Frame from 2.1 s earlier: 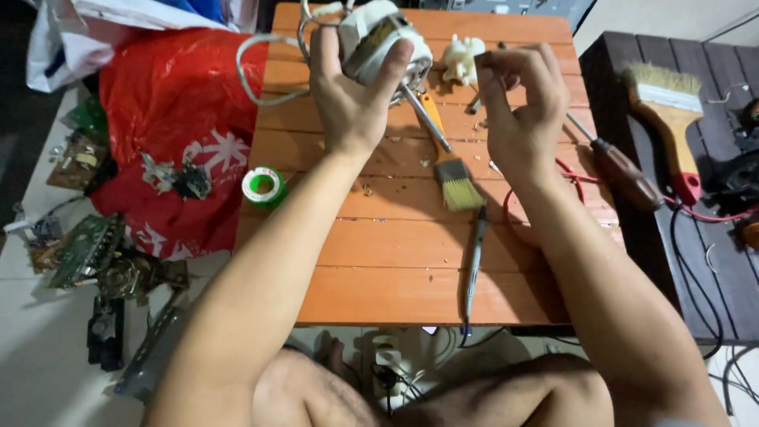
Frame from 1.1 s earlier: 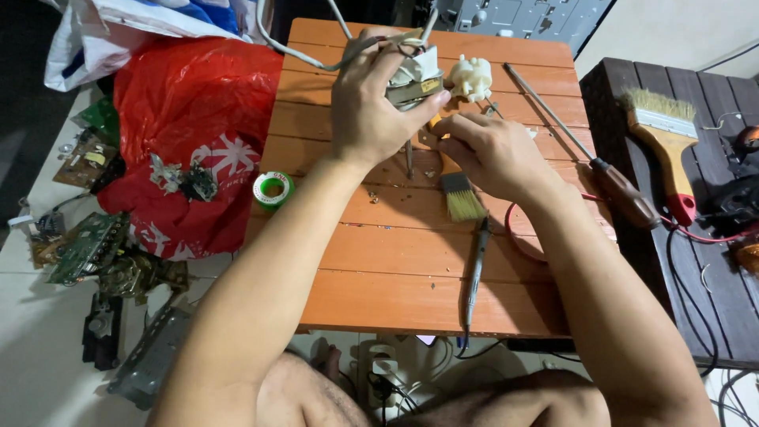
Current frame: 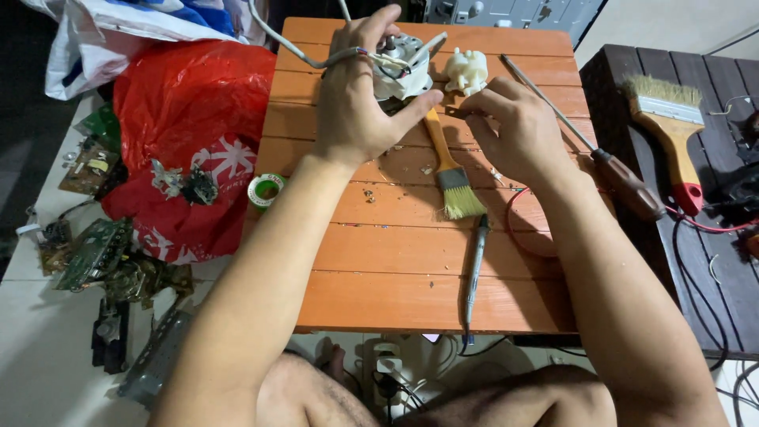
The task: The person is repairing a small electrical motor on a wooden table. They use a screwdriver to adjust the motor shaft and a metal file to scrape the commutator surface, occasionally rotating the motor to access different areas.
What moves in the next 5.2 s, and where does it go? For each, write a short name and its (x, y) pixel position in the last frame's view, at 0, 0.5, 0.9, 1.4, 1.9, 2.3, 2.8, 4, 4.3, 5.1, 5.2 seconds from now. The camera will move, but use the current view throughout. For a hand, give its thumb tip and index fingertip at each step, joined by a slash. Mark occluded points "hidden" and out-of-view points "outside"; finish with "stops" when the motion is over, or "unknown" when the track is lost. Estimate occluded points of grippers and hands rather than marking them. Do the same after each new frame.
small white electric motor with shaft and wires: (398, 68) (401, 81) (407, 79) (401, 82) (393, 82) (393, 84) (395, 81) (393, 70) (393, 71) (383, 81) (382, 88)
thin flat metal file blade: (457, 113) (406, 145) (417, 128) (411, 124) (404, 119) (403, 122) (397, 143) (402, 148) (403, 148) (415, 145) (430, 131)
left hand: (437, 94)/(396, 12) (420, 69)/(408, 70) (446, 82)/(427, 58) (418, 78)/(408, 54) (415, 71)/(407, 51) (423, 76)/(406, 49) (421, 73)/(405, 49) (438, 84)/(398, 45) (431, 87)/(402, 46) (415, 84)/(387, 55) (416, 90)/(385, 64)
right hand: (475, 117)/(464, 111) (423, 144)/(420, 136) (430, 122)/(428, 109) (433, 123)/(427, 115) (420, 119)/(420, 116) (424, 125)/(420, 119) (426, 131)/(419, 132) (429, 136)/(423, 131) (431, 146)/(431, 146) (449, 125)/(445, 124) (448, 121)/(444, 122)

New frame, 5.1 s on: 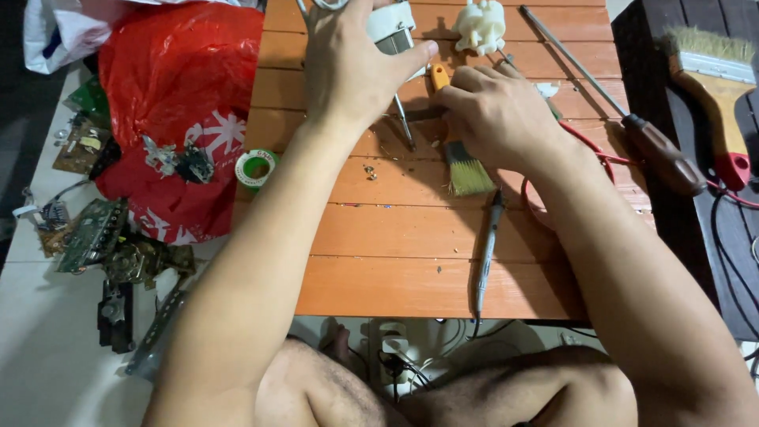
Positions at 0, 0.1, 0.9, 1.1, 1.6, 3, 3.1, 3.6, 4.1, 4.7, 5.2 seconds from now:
small white electric motor with shaft and wires: (387, 38) (386, 46) (381, 57) (381, 56) (381, 54) (382, 51) stops
thin flat metal file blade: (425, 114) (440, 97) (438, 124) (428, 131) (421, 144) (425, 142) (425, 141) (430, 139) (433, 140) (424, 145) (421, 148)
left hand: (425, 40)/(391, 5) (426, 47)/(389, 16) (419, 47)/(385, 37) (420, 47)/(388, 38) (421, 47)/(383, 26) stops
right hand: (464, 89)/(459, 88) (462, 85)/(458, 86) (468, 118)/(453, 112) (462, 129)/(446, 120) (445, 139)/(433, 130) (457, 135)/(439, 129) (458, 134)/(439, 129) (450, 134)/(435, 132) (463, 137)/(442, 132) (436, 147)/(435, 137) (433, 152)/(436, 139)

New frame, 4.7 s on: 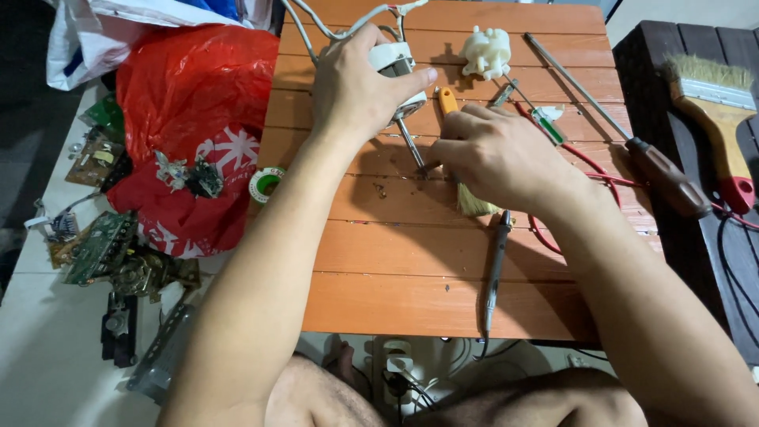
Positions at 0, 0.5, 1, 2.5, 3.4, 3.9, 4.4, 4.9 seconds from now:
small white electric motor with shaft and wires: (390, 77) (391, 74) (391, 75) (379, 49) (385, 54) (378, 78) (378, 79) (372, 89)
thin flat metal file blade: (429, 167) (427, 170) (440, 162) (537, 165) (537, 165) (537, 165) (498, 149) (524, 161)
left hand: (430, 75)/(389, 60) (430, 73)/(390, 59) (429, 72)/(390, 56) (408, 21)/(375, 26) (418, 33)/(378, 27) (415, 60)/(374, 50) (415, 52)/(374, 60) (406, 61)/(368, 63)
right hand: (439, 167)/(438, 157) (436, 172)/(439, 160) (465, 156)/(454, 149) (434, 123)/(447, 120) (439, 124)/(460, 143) (506, 86)/(519, 97) (497, 157)/(507, 148) (489, 165)/(500, 154)

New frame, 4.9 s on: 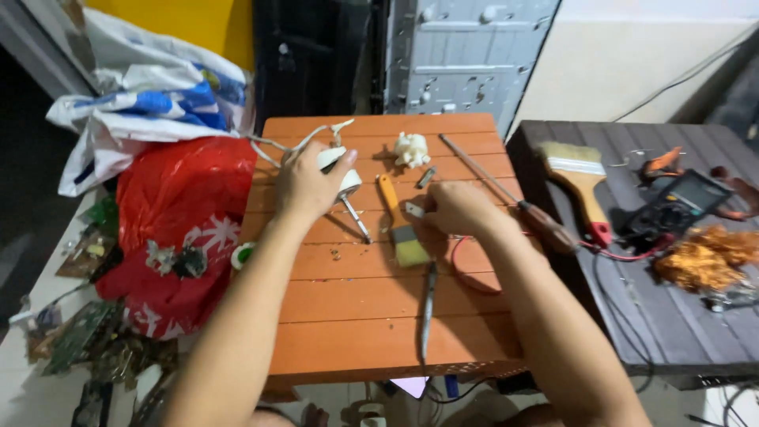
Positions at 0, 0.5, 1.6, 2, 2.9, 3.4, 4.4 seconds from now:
thin flat metal file blade: (416, 210) (434, 215) (417, 206) (436, 204) (366, 203) (318, 212) (345, 222)
left hand: (354, 155)/(330, 156) (359, 228)/(346, 235) (349, 217)/(348, 218) (351, 207)/(353, 223) (345, 228)/(352, 233) (360, 226)/(360, 232) (361, 224)/(361, 228)
right hand: (425, 222)/(434, 214) (425, 213)/(426, 208) (410, 187)/(409, 176) (423, 181)/(422, 170) (397, 187)/(396, 176) (362, 198)/(357, 187) (375, 218)/(355, 200)

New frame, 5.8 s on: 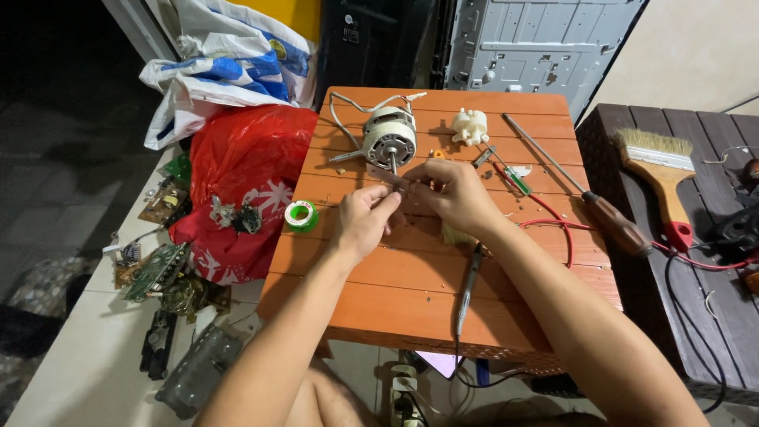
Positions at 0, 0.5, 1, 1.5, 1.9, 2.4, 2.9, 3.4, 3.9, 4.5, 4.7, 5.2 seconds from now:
left hand: (398, 198)/(403, 200) (401, 203)/(407, 207) (400, 203)/(404, 211) (399, 204)/(404, 213) (401, 197)/(399, 207) (395, 193)/(398, 214) (392, 199)/(399, 226) (397, 198)/(395, 212) stops

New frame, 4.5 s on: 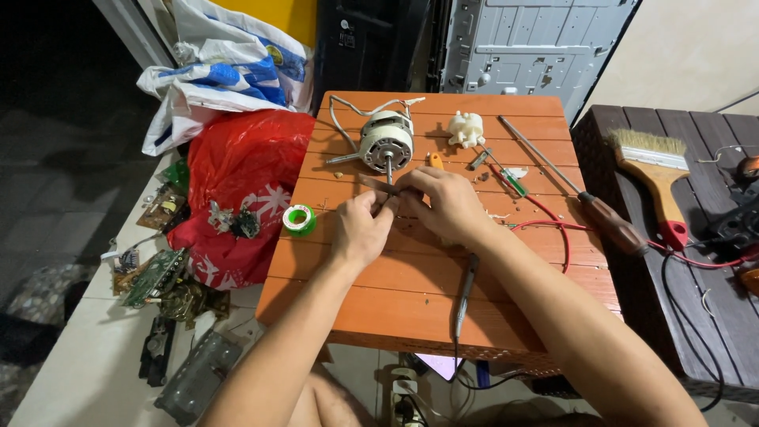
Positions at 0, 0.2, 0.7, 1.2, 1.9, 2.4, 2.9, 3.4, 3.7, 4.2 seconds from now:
thin flat metal file blade: (379, 185) (392, 180) (383, 183) (380, 183) (375, 185) (380, 188) (400, 176) (380, 188) stops
right hand: (406, 193)/(402, 189) (413, 194)/(411, 185) (407, 193)/(403, 187) (408, 192)/(403, 187) (401, 193)/(401, 192) (405, 196)/(405, 193) (418, 182)/(417, 178) (409, 193)/(404, 189) (404, 190)/(403, 188) (406, 197)/(403, 191)

